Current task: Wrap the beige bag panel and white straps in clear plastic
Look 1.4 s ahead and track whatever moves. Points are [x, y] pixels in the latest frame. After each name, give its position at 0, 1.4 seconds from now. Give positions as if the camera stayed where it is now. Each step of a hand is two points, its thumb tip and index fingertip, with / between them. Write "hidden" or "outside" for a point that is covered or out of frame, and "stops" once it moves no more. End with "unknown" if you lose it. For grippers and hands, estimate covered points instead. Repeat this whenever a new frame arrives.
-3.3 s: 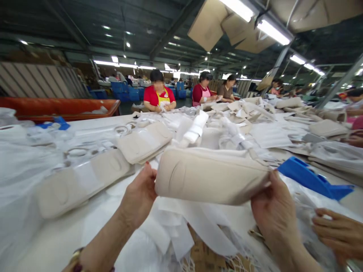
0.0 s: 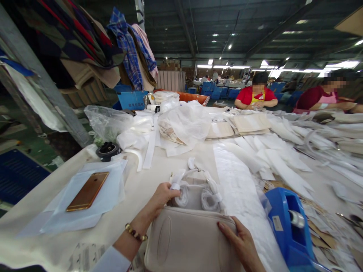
left hand: [180, 193]/[178, 194] [203, 212]/[202, 215]
right hand: [220, 222]/[220, 226] [212, 198]/[213, 194]

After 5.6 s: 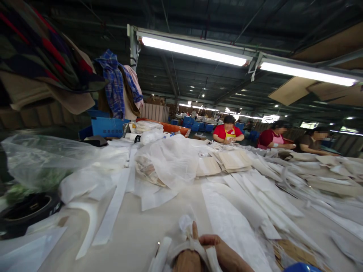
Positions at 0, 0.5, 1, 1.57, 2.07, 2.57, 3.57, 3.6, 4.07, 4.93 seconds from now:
beige bag with wrapped white straps: [184, 261] outside stops
clear plastic strip: [185, 225] [188, 229] [190, 237] [194, 237] [183, 269] outside outside outside outside hidden
left hand: [199, 257]/[201, 238] [198, 265]/[202, 267] [194, 248]/[196, 261] [183, 233]/[186, 229] [169, 223]/[177, 224] [173, 227]/[180, 229] outside outside unknown

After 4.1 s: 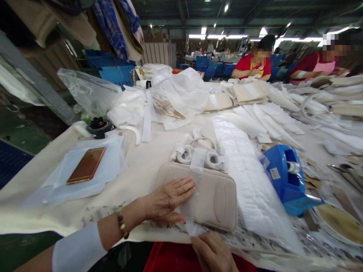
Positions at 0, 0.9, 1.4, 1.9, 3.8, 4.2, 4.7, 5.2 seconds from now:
clear plastic strip: [193, 198] [192, 211] [200, 212] [201, 210] [204, 222] [199, 222] [202, 196] [202, 183]
left hand: [185, 223]/[197, 192] [176, 217]/[196, 193] [192, 210]/[204, 190] [195, 216]/[204, 192] [197, 215]/[205, 177] [197, 213]/[205, 177] [198, 202]/[205, 180] [199, 206]/[202, 191]
right hand: [198, 243]/[191, 241] [202, 254]/[192, 256] unknown

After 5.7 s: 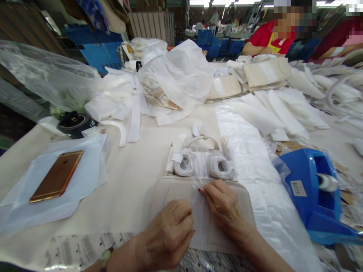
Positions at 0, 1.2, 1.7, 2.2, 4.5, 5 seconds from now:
clear plastic strip: [199, 198] [203, 187] stops
left hand: [190, 229]/[195, 230] [192, 223]/[205, 213] unknown
right hand: [204, 188]/[207, 200] [362, 210]/[348, 214] unknown

